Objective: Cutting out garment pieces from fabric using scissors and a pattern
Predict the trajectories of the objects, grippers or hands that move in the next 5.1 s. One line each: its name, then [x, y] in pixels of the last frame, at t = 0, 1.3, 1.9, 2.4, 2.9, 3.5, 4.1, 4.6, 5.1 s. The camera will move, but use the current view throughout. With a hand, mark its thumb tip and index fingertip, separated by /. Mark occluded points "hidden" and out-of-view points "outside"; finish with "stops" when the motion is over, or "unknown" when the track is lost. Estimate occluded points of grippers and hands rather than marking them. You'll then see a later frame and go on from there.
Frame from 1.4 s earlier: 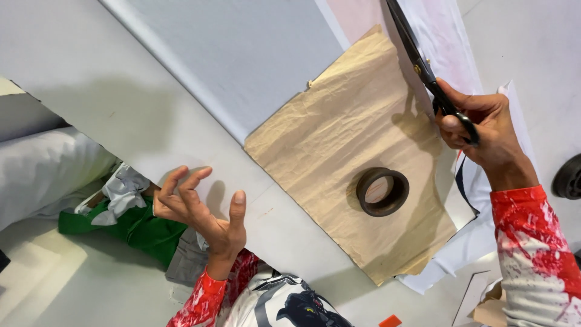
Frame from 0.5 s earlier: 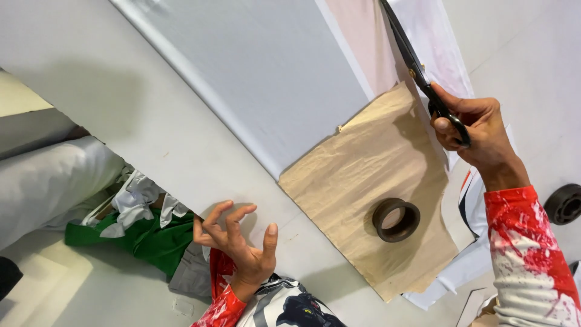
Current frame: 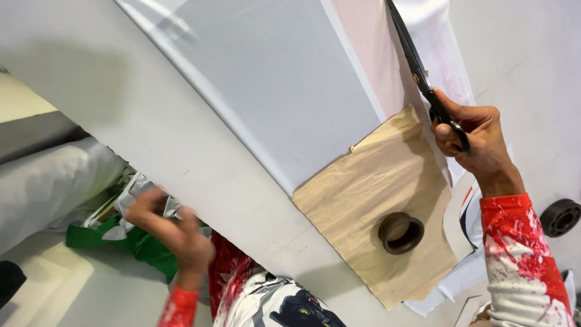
black tailor's scissors: [420, 79] [397, 16] outside outside [257, 241] [157, 220] [95, 155] [80, 86] [88, 65]
left hand: [181, 204]/[158, 192] [158, 152]/[139, 153] [160, 152]/[142, 154] [148, 154]/[138, 154] [61, 168]/[47, 159] outside outside [110, 7]/outside [103, 2]/outside
right hand: [438, 130]/[434, 91] [420, 69]/[411, 33] [410, 44]/[403, 5] [424, 65]/[426, 12] [251, 307]/[271, 255] [128, 282]/[167, 237] [10, 213]/[89, 177] outside/[67, 102] outside/[82, 85]

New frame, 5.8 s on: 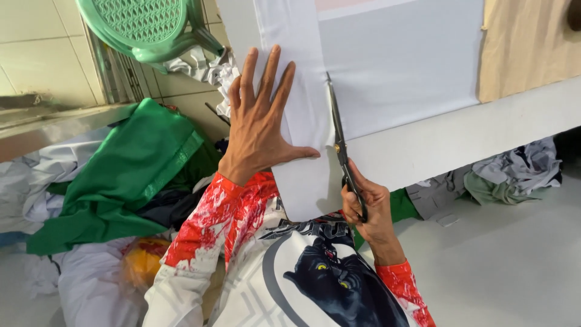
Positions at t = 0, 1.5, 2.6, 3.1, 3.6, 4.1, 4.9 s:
black tailor's scissors: [340, 149] [338, 85] [335, 46] [358, 119] [528, 156] outside outside
dark hollow metal ring weight: [575, 16] [575, 16] [575, 16] [575, 16] [575, 16] [575, 16] outside
white fabric offcut: [300, 59] [300, 59] [300, 59] outside outside outside outside
left hand: [323, 157]/[294, 67] [321, 153]/[290, 62] [318, 155]/[288, 63] outside outside unknown
right hand: [347, 195]/[350, 162] [352, 128]/[336, 103] [343, 88]/[337, 61] [379, 155]/[373, 125] [525, 191]/[534, 172] outside outside

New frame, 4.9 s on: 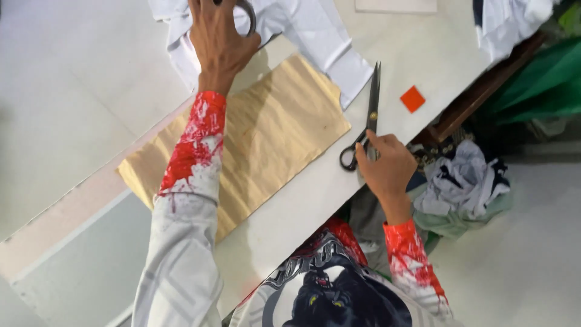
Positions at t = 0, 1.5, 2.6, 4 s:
large brown paper pattern: [250, 141] [362, 11] [384, 32] [384, 32]
grey and pink printed fabric panel: [91, 250] [186, 189] [184, 255] [173, 224]
left hand: [249, 33]/[237, 6] outside outside outside/[40, 316]
right hand: [360, 142]/[367, 130] outside [320, 189]/[315, 189] [238, 212]/[223, 174]

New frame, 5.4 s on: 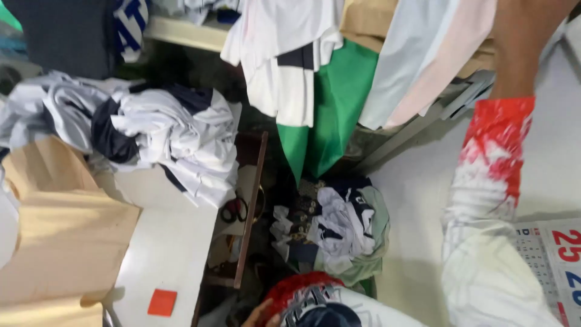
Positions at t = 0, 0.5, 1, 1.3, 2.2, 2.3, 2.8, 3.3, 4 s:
grey and pink printed fabric panel: [427, 64] [372, 132] stops
small brown paper pattern: [47, 165] hidden hidden hidden [43, 173] [48, 173] [26, 158] [82, 202] [82, 202]
left hand: [288, 296]/[282, 282] [271, 313]/[267, 301] outside/[250, 325] outside outside outside [149, 314]/[153, 307] [167, 286]/[170, 280] [207, 151]/[204, 135]

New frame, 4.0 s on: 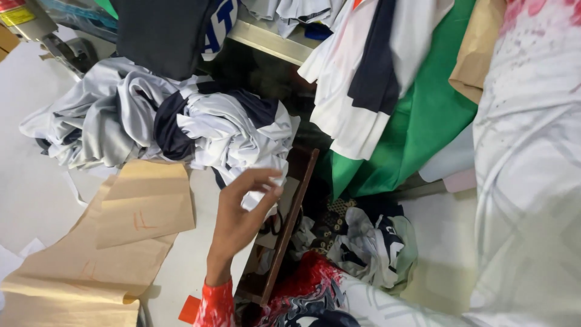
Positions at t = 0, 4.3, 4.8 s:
right hand: [372, 50]/[366, 49] outside unknown

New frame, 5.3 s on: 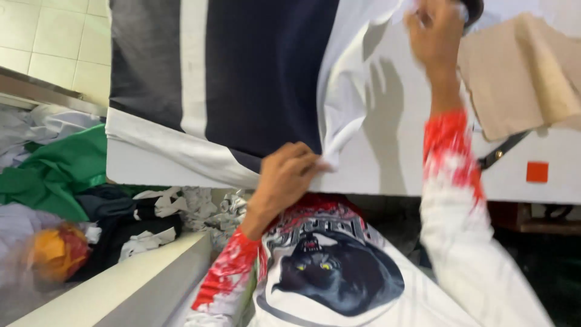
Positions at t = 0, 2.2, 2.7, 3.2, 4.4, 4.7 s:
black tailor's scissors: [497, 154] [483, 143] [440, 205] [401, 207] [389, 188] [384, 174]

